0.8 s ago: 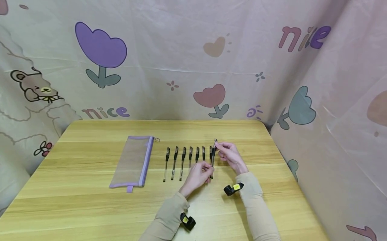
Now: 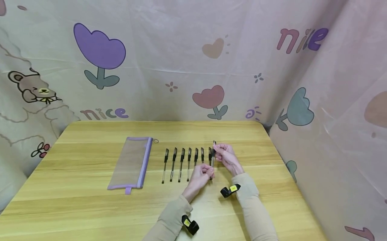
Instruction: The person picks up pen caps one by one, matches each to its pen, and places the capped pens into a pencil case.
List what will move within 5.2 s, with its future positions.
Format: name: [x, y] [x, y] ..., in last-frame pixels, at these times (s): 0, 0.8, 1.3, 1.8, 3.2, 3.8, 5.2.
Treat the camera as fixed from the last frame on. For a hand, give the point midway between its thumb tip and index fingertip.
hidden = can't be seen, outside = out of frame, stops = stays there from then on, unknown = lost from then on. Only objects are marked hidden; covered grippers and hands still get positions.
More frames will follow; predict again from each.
left hand: [211, 172] [217, 174] [216, 176] [216, 176] [137, 163] [136, 180] [137, 173]
right hand: [210, 149] [212, 150] [213, 151] [213, 152] [179, 160] [165, 168] [155, 170]

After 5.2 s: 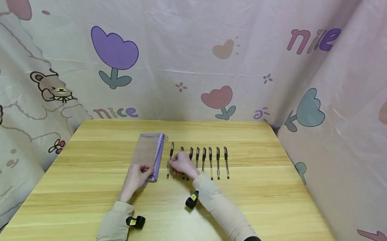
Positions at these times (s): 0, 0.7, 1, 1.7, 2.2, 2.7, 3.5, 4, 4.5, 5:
black capped gel pen: [170, 160] [157, 159] [155, 161] [155, 159] [149, 158] stops
right hand: [164, 168] [151, 165] [149, 167] [146, 165] [147, 162] [148, 159] [167, 155] [176, 162] [178, 166] [170, 163]

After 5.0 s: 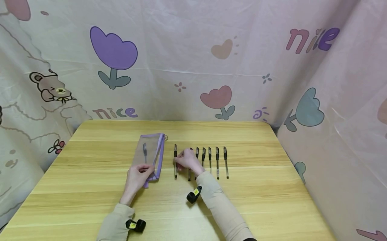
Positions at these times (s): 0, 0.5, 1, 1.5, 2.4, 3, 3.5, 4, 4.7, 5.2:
black capped gel pen: [175, 161] [169, 160] [164, 159] [162, 160] [153, 159] stops
black capped gel pen: [190, 165] [190, 165] [190, 165] [190, 165] [190, 165] [190, 165] [190, 165] [190, 164] [181, 158] [171, 158]
right hand: [170, 163] [163, 160] [158, 160] [155, 162] [152, 161] [156, 160] [181, 159] [184, 165] [175, 158] [165, 158]

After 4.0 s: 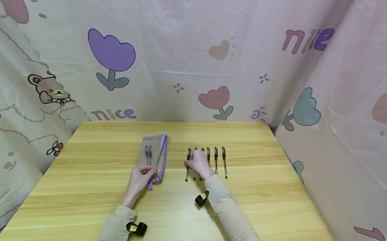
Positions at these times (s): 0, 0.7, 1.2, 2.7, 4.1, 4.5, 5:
black capped gel pen: [188, 164] [179, 158] [170, 158] [161, 159] [153, 161] stops
right hand: [183, 166] [174, 158] [164, 159] [154, 162] [186, 162] [189, 165] [188, 166]

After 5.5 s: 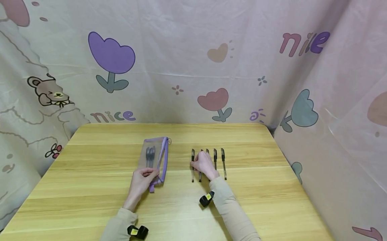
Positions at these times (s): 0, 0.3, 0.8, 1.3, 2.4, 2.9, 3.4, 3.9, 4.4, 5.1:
black capped gel pen: [193, 165] [189, 164] [177, 162] [166, 161] [155, 162] stops
black capped gel pen: [201, 163] [201, 163] [201, 163] [201, 163] [201, 163] [201, 163] [201, 166] [196, 164] [175, 162] [166, 160]
right hand: [188, 167] [184, 165] [172, 162] [161, 161] [171, 163] [193, 161] [196, 165] [191, 164] [169, 159] [160, 159]

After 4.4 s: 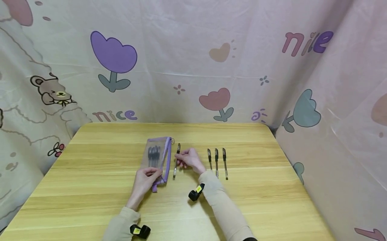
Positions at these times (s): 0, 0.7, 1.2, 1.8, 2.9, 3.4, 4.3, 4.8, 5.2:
black capped gel pen: [177, 161] [168, 159] [165, 160] [157, 161] hidden hidden hidden hidden hidden
black capped gel pen: [210, 163] [210, 163] [210, 163] [210, 163] [211, 164] [210, 165] [194, 161] [171, 160] [168, 160]
right hand: [170, 159] [162, 158] [159, 162] [156, 163] [205, 162] [205, 164] [189, 159] [166, 159] [163, 159]

